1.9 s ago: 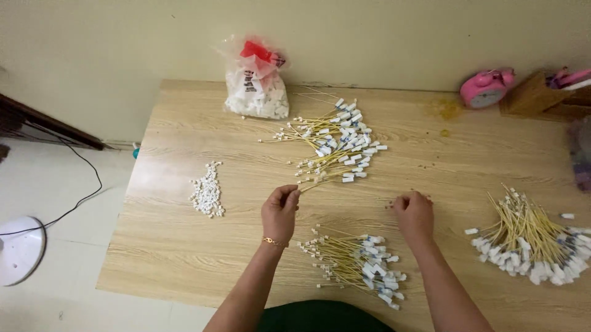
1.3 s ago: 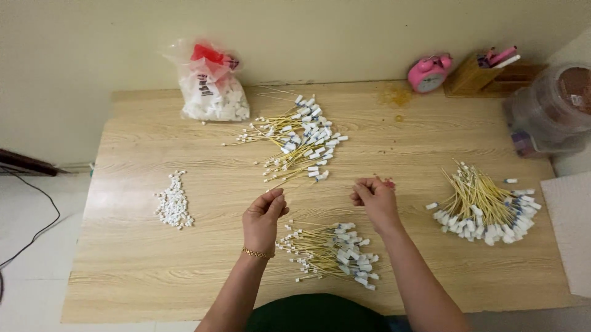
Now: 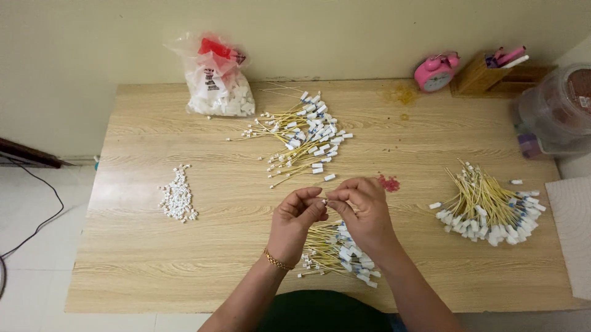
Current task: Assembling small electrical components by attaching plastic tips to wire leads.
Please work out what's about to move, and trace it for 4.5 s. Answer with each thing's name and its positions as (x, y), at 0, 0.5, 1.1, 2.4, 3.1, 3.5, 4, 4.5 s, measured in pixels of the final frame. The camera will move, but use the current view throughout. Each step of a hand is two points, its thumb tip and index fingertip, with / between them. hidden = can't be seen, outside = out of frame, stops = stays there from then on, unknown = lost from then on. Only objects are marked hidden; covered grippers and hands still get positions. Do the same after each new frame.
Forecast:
yellow wire lead with white connector: (336, 197) (336, 203) (336, 200) (328, 220) (328, 213) (331, 215) (330, 219) (327, 232)
left hand: (319, 204)/(319, 193) (319, 206)/(318, 192) (316, 204)/(315, 192) (302, 215)/(303, 209) (307, 210)/(305, 199) (310, 212)/(308, 200) (310, 217)/(310, 202) (302, 229)/(302, 214)
right hand: (330, 203)/(331, 197) (327, 208)/(331, 203) (340, 195)/(339, 192) (354, 193)/(359, 194) (323, 214)/(319, 207) (320, 214)/(319, 208) (319, 221)/(319, 214) (312, 231)/(309, 229)

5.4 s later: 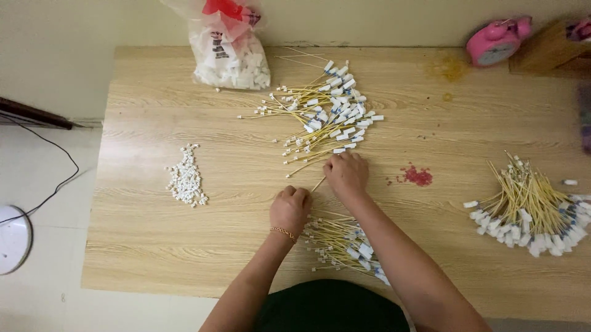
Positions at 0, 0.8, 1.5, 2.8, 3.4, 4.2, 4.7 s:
yellow wire lead with white connector: (321, 182) (344, 187) (357, 211) (352, 212) (346, 209) (354, 218) (355, 223)
left hand: (309, 199)/(305, 195) (313, 199)/(314, 193) (329, 206)/(333, 200) (325, 207)/(322, 192) (329, 207)/(323, 194) (332, 210)/(327, 198) (332, 212)/(328, 199)
right hand: (327, 165)/(332, 165) (341, 214)/(339, 206) (345, 220)/(343, 212) (353, 214)/(357, 208) (358, 216)/(360, 208) (344, 221)/(343, 212) (344, 223)/(344, 216)

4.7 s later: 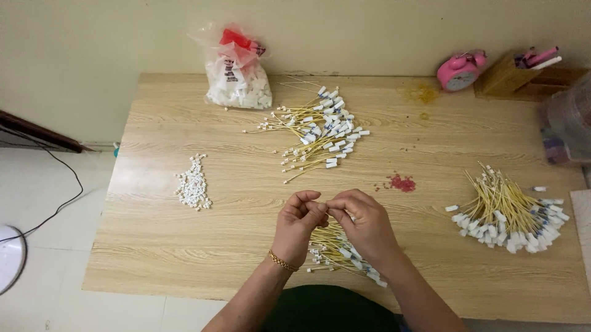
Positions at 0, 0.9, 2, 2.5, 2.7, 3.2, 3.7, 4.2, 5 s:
yellow wire lead with white connector: (340, 212) (340, 213) (335, 223) (329, 223) hidden hidden hidden hidden hidden
yellow wire lead with white connector: (307, 170) (307, 170) (307, 170) (307, 170) (307, 170) (303, 176) (324, 184) (341, 196) (342, 207)
left hand: (321, 206)/(317, 197) (318, 209)/(316, 196) (316, 216)/(314, 204) (304, 218)/(303, 215) (285, 206)/(282, 204) (280, 194)/(277, 194) (298, 196)/(298, 192) (310, 200)/(312, 196) (316, 203)/(317, 197)
right hand: (330, 211)/(330, 205) (329, 213)/(330, 210) (327, 221)/(324, 217) (333, 191)/(335, 191) (336, 173)/(339, 169) (338, 189)/(341, 191) (336, 205)/(334, 204) (337, 208)/(329, 204) (337, 207)/(334, 202)

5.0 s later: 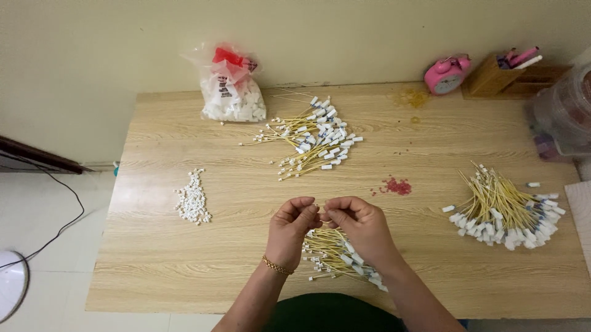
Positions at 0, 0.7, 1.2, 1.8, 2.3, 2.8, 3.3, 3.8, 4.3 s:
yellow wire lead with white connector: (336, 211) (337, 215) (340, 218) (339, 231) (330, 226) hidden hidden hidden hidden
yellow wire lead with white connector: hidden hidden hidden hidden (305, 176) (303, 180) (302, 179) (300, 188) (317, 203)
left hand: (312, 209)/(312, 203) (317, 211)/(316, 202) (319, 216)/(318, 201) (316, 224)/(316, 207) (305, 229)/(302, 224) (282, 193)/(277, 186) (281, 188)/(277, 187) (281, 190)/(280, 186) (297, 197)/(296, 189)
right hand: (333, 212)/(329, 207) (328, 215)/(326, 208) (328, 218)/(329, 215) (328, 228)/(325, 224) (350, 209)/(352, 209) (366, 197)/(372, 200) (365, 196)/(368, 198) (337, 192)/(333, 191) (322, 206)/(318, 201)

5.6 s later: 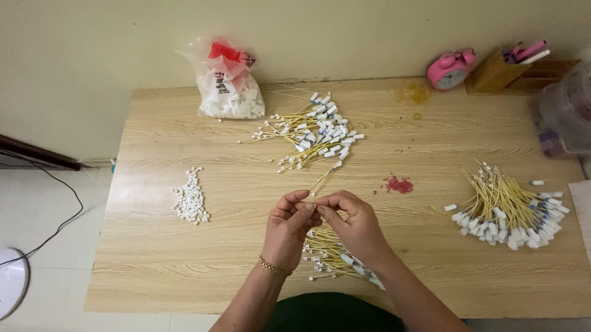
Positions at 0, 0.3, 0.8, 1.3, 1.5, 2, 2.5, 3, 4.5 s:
yellow wire lead with white connector: (329, 211) (331, 213) (334, 231) (336, 230) (333, 229) hidden hidden hidden hidden
yellow wire lead with white connector: (322, 179) (322, 179) (322, 179) (322, 179) (322, 179) (323, 179) (322, 181) (326, 184) (340, 219)
left hand: (308, 207)/(307, 195) (310, 208)/(309, 198) (307, 227)/(307, 218) (308, 230)/(310, 226) (305, 233)/(306, 229) (317, 203)/(309, 196) (306, 195)/(302, 195) (307, 195)/(309, 191) (321, 215)/(319, 194)
right hand: (319, 209)/(317, 206) (320, 212)/(319, 209) (317, 233)/(314, 230) (317, 231)/(316, 231) (358, 209)/(361, 207) (376, 191)/(380, 193) (374, 195)/(378, 195) (342, 201)/(337, 196) (330, 217)/(328, 213)

